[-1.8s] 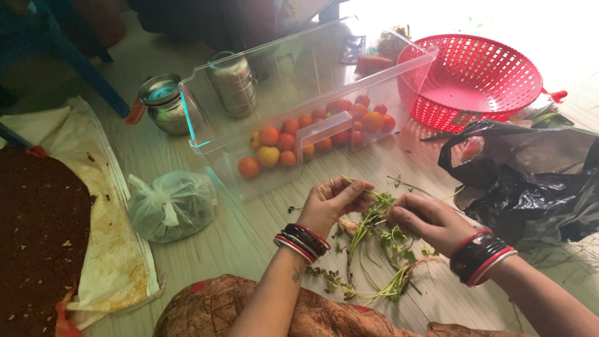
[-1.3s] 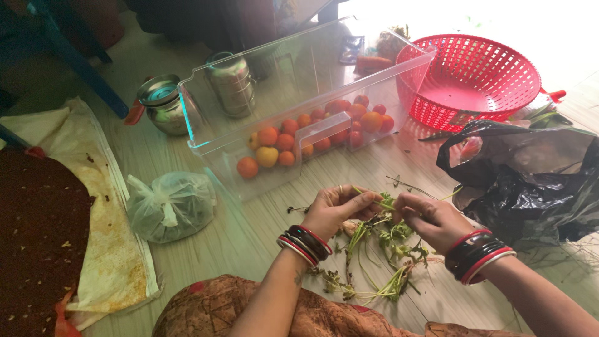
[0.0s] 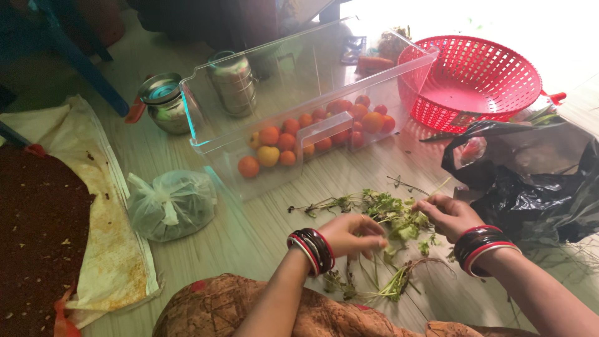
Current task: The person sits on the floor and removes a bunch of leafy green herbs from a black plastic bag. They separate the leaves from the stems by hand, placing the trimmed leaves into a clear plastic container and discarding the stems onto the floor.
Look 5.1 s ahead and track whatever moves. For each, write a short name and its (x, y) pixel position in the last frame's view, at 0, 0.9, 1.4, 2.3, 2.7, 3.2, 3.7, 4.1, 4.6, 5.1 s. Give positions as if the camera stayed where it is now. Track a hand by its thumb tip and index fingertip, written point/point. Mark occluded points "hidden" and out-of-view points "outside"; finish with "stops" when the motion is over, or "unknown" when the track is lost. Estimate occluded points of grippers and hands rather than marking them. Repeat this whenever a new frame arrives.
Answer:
leafy green coriander sprigs: (395, 215) (382, 214) (377, 210) (387, 214) (387, 214) (385, 211) (382, 206) (385, 199) (372, 160) (394, 187)
left hand: (382, 243)/(382, 238) (368, 195)/(365, 198) (362, 191)/(357, 197) (360, 210)/(352, 207) (334, 224)/(323, 211) (335, 190)/(332, 185) (341, 173)/(340, 169) (326, 166)/(325, 162) (317, 162)/(317, 159) (349, 180)/(353, 176)
right hand: (420, 204)/(413, 210) (383, 235)/(384, 248) (394, 217)/(379, 224) (426, 193)/(410, 188) (415, 197)/(400, 195) (412, 199)/(399, 199) (398, 216)/(391, 200) (404, 226)/(403, 220) (403, 208)/(397, 198) (393, 209)/(394, 202)

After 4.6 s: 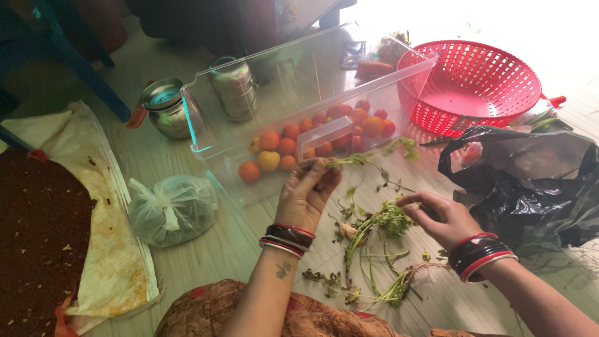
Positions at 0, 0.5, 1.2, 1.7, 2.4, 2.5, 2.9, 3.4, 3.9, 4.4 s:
leafy green coriander sprigs: (373, 164) (395, 190) (382, 192) (388, 191) (383, 208) (384, 209) (387, 210) (390, 210) (409, 223) (443, 232)
left hand: (318, 165)/(318, 162) (350, 183)/(354, 180) (336, 179)/(336, 177) (331, 176)/(332, 175) (343, 179)/(344, 180) (344, 180)/(345, 181) (344, 180)/(344, 181) (342, 180)/(341, 180) (376, 222)/(379, 215) (382, 242)/(381, 246)
right hand: (404, 211)/(398, 201) (394, 212)/(395, 205) (400, 219)/(384, 220) (412, 219)/(399, 219) (399, 220)/(392, 212) (399, 225)/(396, 220) (396, 229)/(390, 234) (407, 217)/(397, 222) (451, 181)/(435, 172) (436, 186)/(419, 181)

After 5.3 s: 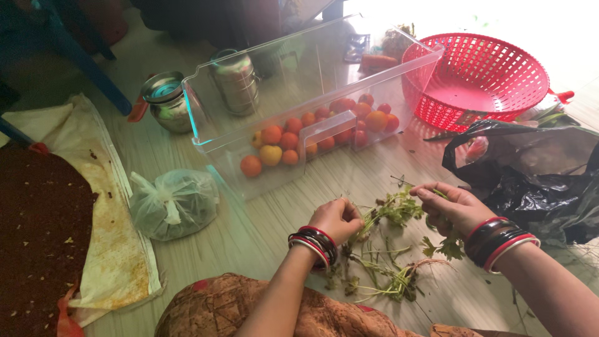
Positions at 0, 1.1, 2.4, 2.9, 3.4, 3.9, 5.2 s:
leafy green coriander sprigs: (398, 208) (360, 201) (413, 203) (409, 204) (406, 220) (416, 244) (416, 261)
left hand: (361, 222)/(353, 218) (347, 184)/(343, 181) (358, 202)/(366, 193) (357, 194)/(369, 190) (348, 185)/(360, 176) (363, 200)/(379, 194) (377, 213)/(398, 214)
right hand: (424, 194)/(413, 194) (386, 245)/(382, 241) (434, 178)/(426, 180) (426, 190)/(420, 185) (404, 244)/(403, 236) (428, 192)/(425, 184) (411, 215)/(405, 215)

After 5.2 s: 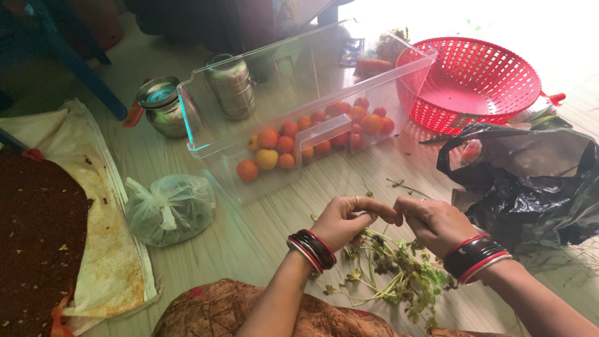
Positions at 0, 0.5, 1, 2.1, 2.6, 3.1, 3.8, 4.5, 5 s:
leafy green coriander sprigs: (412, 262) (413, 265) (439, 211) (391, 203) (393, 210) (424, 220) (416, 212) (406, 220) (418, 226)
left hand: (373, 215)/(393, 216) (378, 217)/(394, 220) (357, 194)/(352, 191) (371, 206)/(365, 201) (377, 210)/(369, 205) (383, 218)/(379, 216) (364, 194)/(361, 196) (370, 201)/(368, 202) (370, 200)/(369, 200)
right hand: (406, 216)/(400, 217) (411, 217)/(403, 219) (447, 174)/(432, 166) (400, 207)/(406, 204) (390, 214)/(391, 201) (424, 192)/(425, 192) (421, 190)/(414, 188) (400, 211)/(402, 200) (409, 200)/(408, 201)

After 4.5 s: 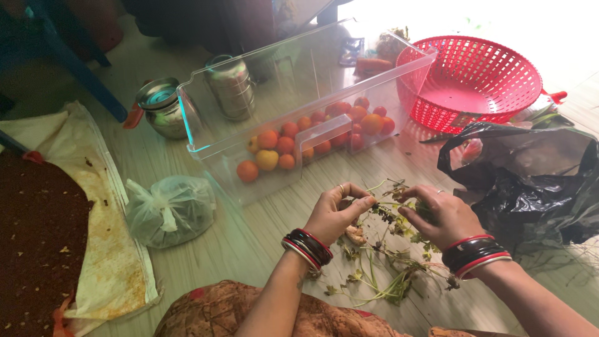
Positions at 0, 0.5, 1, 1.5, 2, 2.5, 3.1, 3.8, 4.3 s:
leafy green coriander sprigs: (407, 220) (419, 226) (423, 226) (421, 224) (457, 205) (450, 206) (449, 211) (440, 230) (440, 265)
left hand: (370, 201)/(368, 202) (371, 200)/(369, 200) (371, 205)/(368, 199) (380, 209)/(377, 210) (372, 208)/(372, 205) (357, 191)/(357, 192) (365, 208)/(359, 211) (348, 190)/(345, 195) (352, 193)/(347, 198)
right hand: (401, 212)/(402, 201) (410, 200)/(409, 201) (417, 195)/(412, 196) (427, 189)/(420, 191) (468, 170)/(458, 173) (459, 154)/(451, 166) (455, 156)/(449, 173) (421, 193)/(411, 200) (399, 252)/(400, 246)

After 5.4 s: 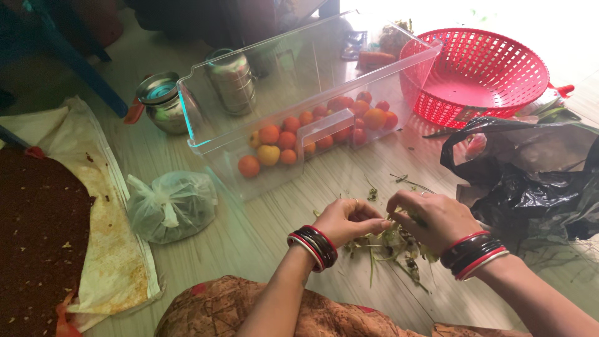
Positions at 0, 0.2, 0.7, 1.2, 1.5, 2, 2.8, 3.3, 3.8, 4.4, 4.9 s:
leafy green coriander sprigs: (426, 242) (422, 238) (417, 250) (417, 253) (417, 258) (416, 261) (416, 254) (416, 255) (413, 255) (415, 261) (420, 233)
bunch of bare coriander stems with roots: (386, 239) (382, 233) (375, 210) (374, 216) (376, 221) (370, 221) (368, 211) (383, 213) (373, 216) (368, 214) (344, 197)
left hand: (386, 225)/(379, 222) (378, 219)/(377, 215) (370, 208)/(371, 199) (377, 199)/(380, 198) (383, 214)/(381, 203) (378, 210)/(375, 202) (379, 203)/(377, 197) (379, 207)/(379, 203) (379, 209)/(379, 200) (389, 217)/(380, 207) (363, 193)/(358, 191)
right hand: (394, 217)/(392, 207) (395, 209)/(395, 198) (392, 210)/(387, 212) (390, 218)/(390, 219) (386, 226)/(388, 218) (384, 228)/(389, 227) (385, 227)/(388, 217) (389, 221)/(393, 216) (387, 225)/(390, 218) (387, 231)/(399, 221) (414, 193)/(409, 197)

